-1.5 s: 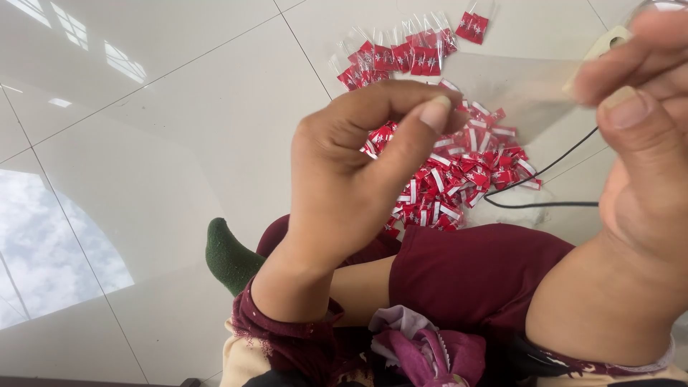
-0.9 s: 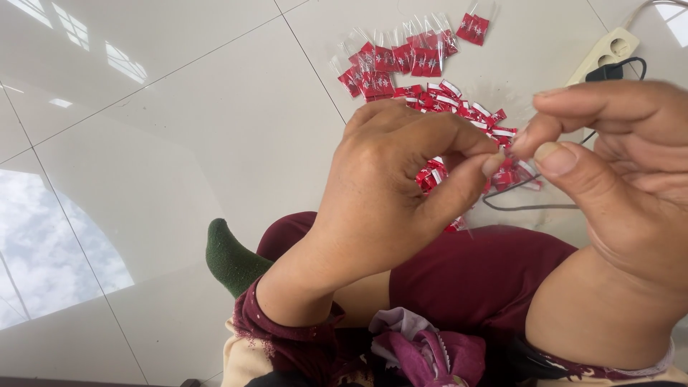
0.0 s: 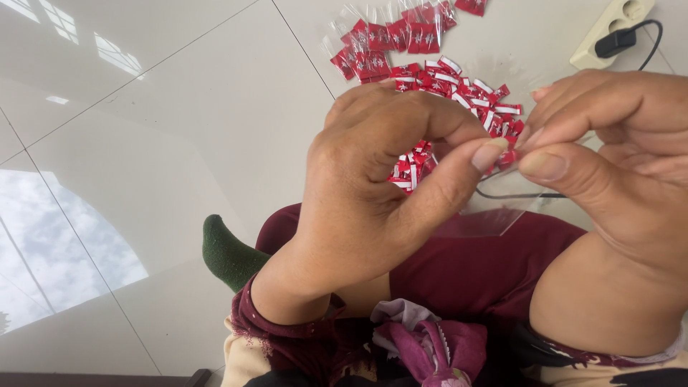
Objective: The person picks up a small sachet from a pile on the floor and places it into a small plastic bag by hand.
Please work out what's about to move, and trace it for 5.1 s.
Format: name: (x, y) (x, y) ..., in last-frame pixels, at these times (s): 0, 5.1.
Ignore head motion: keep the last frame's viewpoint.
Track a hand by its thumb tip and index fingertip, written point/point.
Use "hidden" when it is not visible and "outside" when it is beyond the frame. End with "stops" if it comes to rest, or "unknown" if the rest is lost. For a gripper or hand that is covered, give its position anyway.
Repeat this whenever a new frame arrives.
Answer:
small clear plastic bag: (495, 193) (537, 100)
left hand: (497, 149)/(474, 165) (395, 158)/(378, 125)
right hand: (532, 148)/(537, 142) (584, 66)/(582, 70)

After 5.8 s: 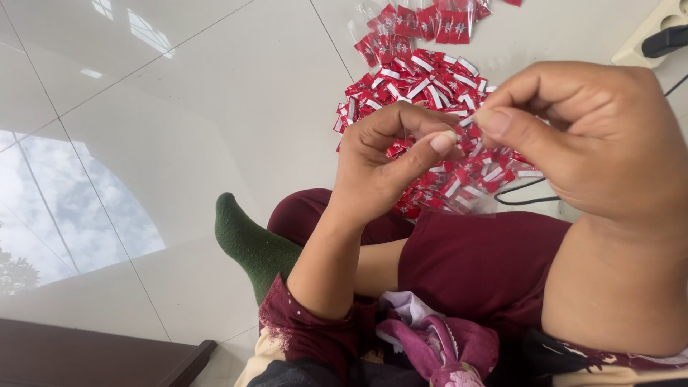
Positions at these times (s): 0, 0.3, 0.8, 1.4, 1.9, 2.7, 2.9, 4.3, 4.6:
small clear plastic bag: (469, 170) (441, 172) (444, 182) (467, 93) (476, 109) (482, 106) (473, 102) stops
left hand: (449, 140)/(444, 144) (429, 143)/(427, 151) (442, 165)/(434, 163) (448, 133)/(447, 108) (441, 141)/(454, 108) (478, 159)/(464, 104) (465, 154)/(456, 104) (438, 145)/(453, 100) (447, 146)/(457, 101)
right hand: (483, 109)/(481, 118) (465, 137)/(456, 124) (487, 127)/(479, 132) (496, 119)/(489, 103) (509, 113)/(478, 124) (485, 126)/(482, 115) (478, 129)/(466, 119) (463, 150)/(456, 118) (457, 130)/(458, 131)

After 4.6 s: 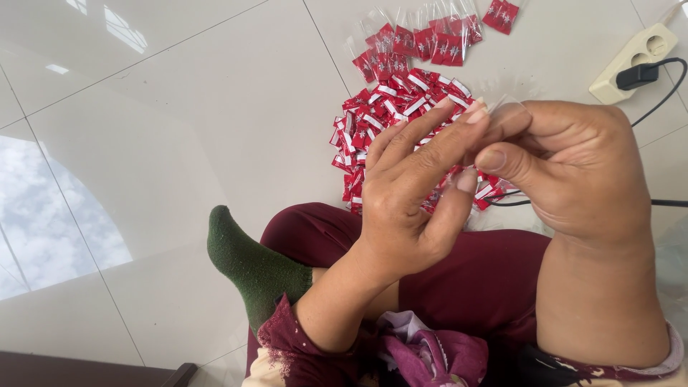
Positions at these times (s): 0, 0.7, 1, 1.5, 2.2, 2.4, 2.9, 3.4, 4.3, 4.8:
right hand: (476, 154)/(474, 154) (469, 176)/(469, 152) (466, 156)/(467, 159) (480, 175)/(481, 150) (465, 165)/(474, 149) (469, 179)/(470, 155) (459, 161)/(462, 157) stops

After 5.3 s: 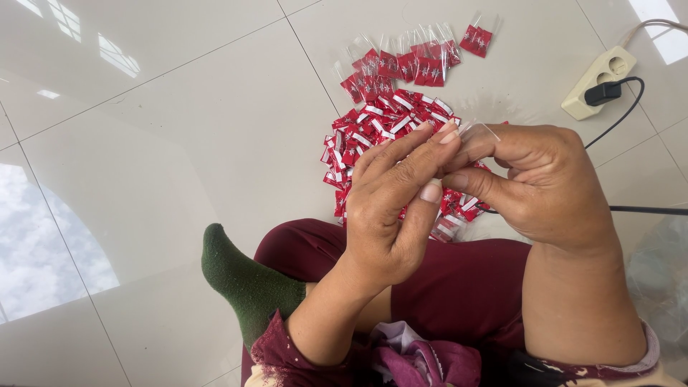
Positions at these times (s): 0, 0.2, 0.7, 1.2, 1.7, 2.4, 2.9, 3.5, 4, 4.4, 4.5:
right hand: (438, 175)/(441, 171) (439, 173)/(439, 170) (438, 177)/(440, 171) (437, 174)/(449, 165) (440, 175)/(445, 164) (448, 180)/(447, 160) (447, 180)/(450, 166) (445, 166)/(442, 167) (455, 189)/(456, 160) (443, 169)/(437, 169) (443, 170)/(436, 170)

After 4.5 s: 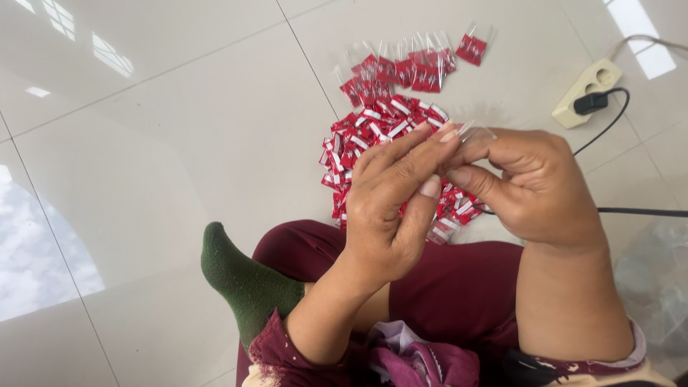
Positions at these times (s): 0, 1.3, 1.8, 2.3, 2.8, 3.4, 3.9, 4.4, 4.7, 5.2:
right hand: (443, 169)/(436, 170) (444, 170)/(436, 164) (446, 183)/(444, 171) (451, 173)/(447, 169) (446, 195)/(443, 171) (447, 186)/(438, 164) (446, 177)/(438, 170) (454, 175)/(449, 175) (451, 176)/(439, 171) (448, 176)/(441, 170)

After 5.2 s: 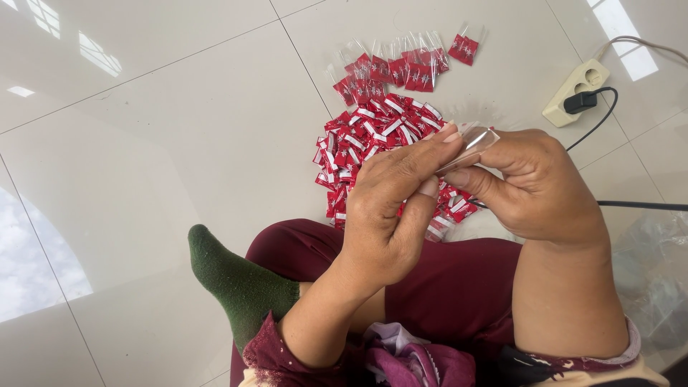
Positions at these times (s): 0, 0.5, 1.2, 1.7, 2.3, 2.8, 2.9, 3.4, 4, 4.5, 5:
small clear plastic bag: (469, 147) (468, 147) (467, 145) (478, 147) (485, 143) (521, 131) (538, 121) (535, 145) (497, 136) (480, 195) (488, 205)
left hand: (428, 179)/(457, 142) (429, 178)/(459, 143) (428, 174)/(459, 141) (435, 176)/(458, 144) (446, 181)/(474, 136) (484, 183)/(519, 110) (480, 182)/(522, 124) (471, 170)/(487, 75) (432, 175)/(423, 182) (483, 178)/(476, 176) (484, 187)/(472, 194)
right hand: (445, 173)/(438, 168) (457, 172)/(466, 188) (453, 174)/(463, 185) (446, 177)/(447, 166) (460, 170)/(452, 165) (533, 140)/(496, 133) (561, 159)/(502, 125) (548, 174)/(512, 177) (562, 122)/(559, 97) (510, 139)/(527, 143) (514, 160)/(533, 158)

